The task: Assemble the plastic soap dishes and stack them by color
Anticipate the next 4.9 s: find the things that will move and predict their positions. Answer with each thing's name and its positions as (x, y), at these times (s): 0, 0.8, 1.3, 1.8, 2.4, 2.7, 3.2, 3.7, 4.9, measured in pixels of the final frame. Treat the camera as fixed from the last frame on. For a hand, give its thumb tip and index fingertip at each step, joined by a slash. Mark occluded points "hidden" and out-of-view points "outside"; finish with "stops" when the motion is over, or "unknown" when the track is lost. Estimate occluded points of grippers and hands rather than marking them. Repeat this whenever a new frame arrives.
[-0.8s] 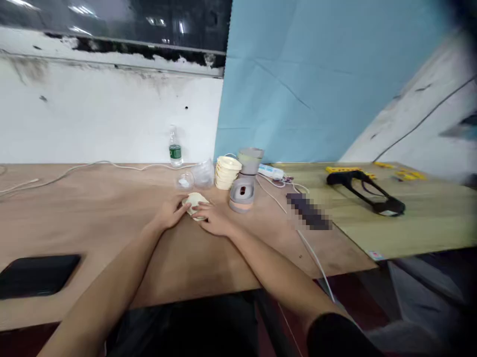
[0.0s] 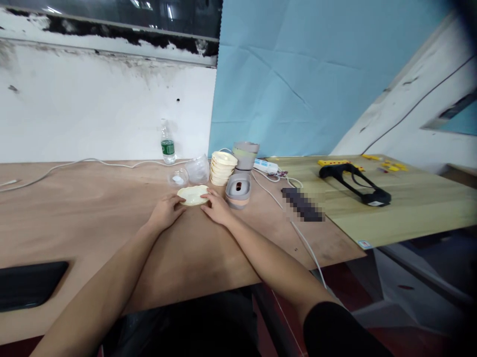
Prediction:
cream soap dish base: (194, 195) (188, 194) (182, 185) (187, 209) (185, 217) (182, 215) (184, 218) (185, 227) (185, 227)
gray slotted soap dish tray: (238, 187) (238, 187) (238, 187) (238, 187) (238, 187) (237, 190) (237, 194) (190, 209) (186, 214)
left hand: (185, 208)/(186, 202) (179, 202)/(178, 198) (167, 195)/(166, 190) (174, 199)/(177, 201) (174, 209)/(175, 201) (169, 208)/(172, 200) (173, 209)/(177, 203) (182, 212)/(178, 190) (173, 207)/(171, 214)
right hand: (203, 207)/(200, 196) (199, 206)/(198, 193) (199, 207)/(199, 189) (194, 209)/(202, 218) (220, 189)/(221, 188) (228, 190)/(232, 184) (225, 192)/(232, 196) (208, 205)/(207, 209) (197, 202)/(196, 200)

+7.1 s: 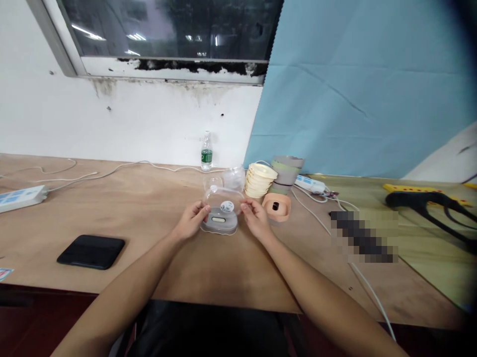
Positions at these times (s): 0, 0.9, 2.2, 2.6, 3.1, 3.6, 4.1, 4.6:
gray slotted soap dish tray: (219, 221) (219, 222) (208, 214) (184, 196) (176, 181) stops
clear soap dish lid: (223, 200) (219, 216) (208, 209) (184, 192) (176, 178) stops
left hand: (209, 206)/(208, 214) (209, 212)/(207, 207) (226, 229)/(228, 214) (193, 203)/(194, 193) (186, 194)/(183, 180) (188, 194)/(180, 178) (191, 199)/(183, 184) (192, 201)/(185, 188)

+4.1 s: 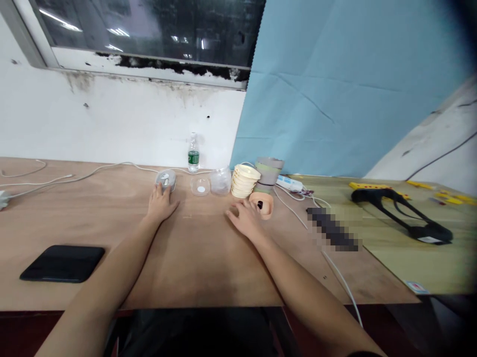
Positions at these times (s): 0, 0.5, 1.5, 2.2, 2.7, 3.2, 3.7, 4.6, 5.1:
cream soap dish base: (247, 173) (248, 172) (238, 170) (199, 219) (199, 220) (201, 230) stops
peach slotted soap dish tray: (262, 204) (262, 204) (262, 204) (262, 204) (262, 202) (202, 219) (198, 213) (199, 217) (202, 218)
left hand: (178, 201)/(169, 187) (179, 204)/(171, 191) (177, 198)/(172, 191) (193, 217)/(191, 215) (193, 216)/(192, 212) (194, 218)/(197, 200) unknown
right hand: (228, 212)/(232, 207) (258, 180)/(261, 174) (242, 191)/(242, 184) (237, 212)/(238, 196) (247, 201)/(241, 198) (225, 221)/(218, 216) (214, 212)/(214, 205) (213, 214)/(210, 211) (216, 216)/(214, 212)

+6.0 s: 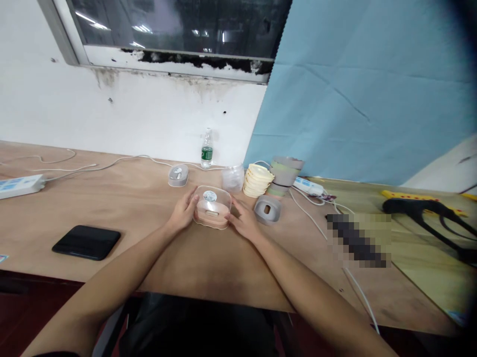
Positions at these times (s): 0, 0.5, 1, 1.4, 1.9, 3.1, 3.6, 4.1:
peach slotted soap dish tray: (212, 214) (212, 214) (210, 211) (211, 208) (197, 198) (179, 170) stops
clear soap dish lid: (212, 202) (212, 209) (210, 207) (211, 203) (198, 194) (180, 166) stops
left hand: (198, 196)/(196, 187) (202, 204)/(203, 202) (196, 197)/(193, 194) (217, 222)/(211, 200) (207, 211)/(196, 192) (185, 176)/(178, 161) (201, 198)/(199, 187) (208, 216)/(209, 210)
right hand: (224, 214)/(227, 194) (224, 220)/(223, 212) (225, 223)/(223, 202) (220, 221)/(219, 204) (217, 227)/(213, 212) (219, 229)/(215, 216) (223, 221)/(220, 210) (245, 208)/(252, 198)

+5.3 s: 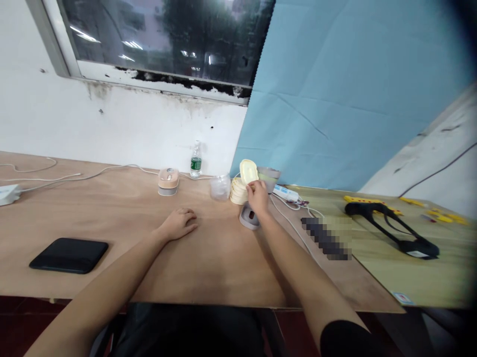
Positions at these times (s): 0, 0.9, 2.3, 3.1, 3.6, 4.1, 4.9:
cream soap dish base: (249, 173) (204, 216) (203, 235) stops
gray slotted soap dish tray: (249, 216) (249, 216) (201, 212) (205, 220) (204, 225) stops
clear soap dish lid: (220, 183) (220, 183) (220, 183) (220, 183) (220, 183) (220, 183) (206, 203)
left hand: (197, 225)/(198, 219) (185, 214)/(192, 206) (195, 218)/(191, 196) (193, 216)/(192, 203) (190, 220)/(193, 217) (189, 219)/(193, 217) (194, 215)/(191, 194)
right hand: (249, 187)/(248, 185) (218, 220)/(215, 212) (219, 229)/(210, 224) (220, 213)/(215, 210) (223, 206)/(220, 201) (221, 181)/(219, 180) (228, 206)/(225, 210)

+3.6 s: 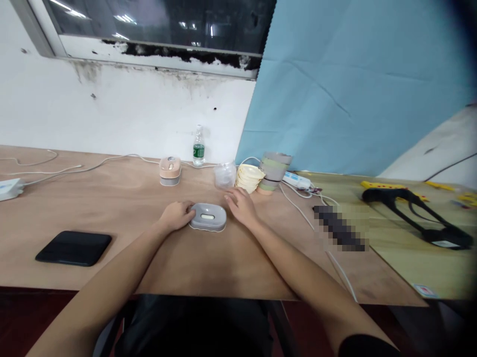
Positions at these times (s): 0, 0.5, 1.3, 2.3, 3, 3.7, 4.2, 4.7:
clear soap dish lid: (224, 172) (224, 172) (209, 193) (206, 207) (205, 215) (208, 213) stops
left hand: (193, 211)/(197, 207) (192, 211)/(197, 208) (196, 207)/(192, 185) (195, 206)/(195, 192) (198, 223)/(199, 201) (200, 231)/(203, 201) stops
right hand: (227, 197)/(224, 191) (225, 170)/(223, 168) (234, 196)/(230, 201) (218, 216)/(221, 200) (215, 237)/(210, 206) (213, 232)/(210, 204) (216, 233)/(213, 203) (220, 236)/(214, 201)

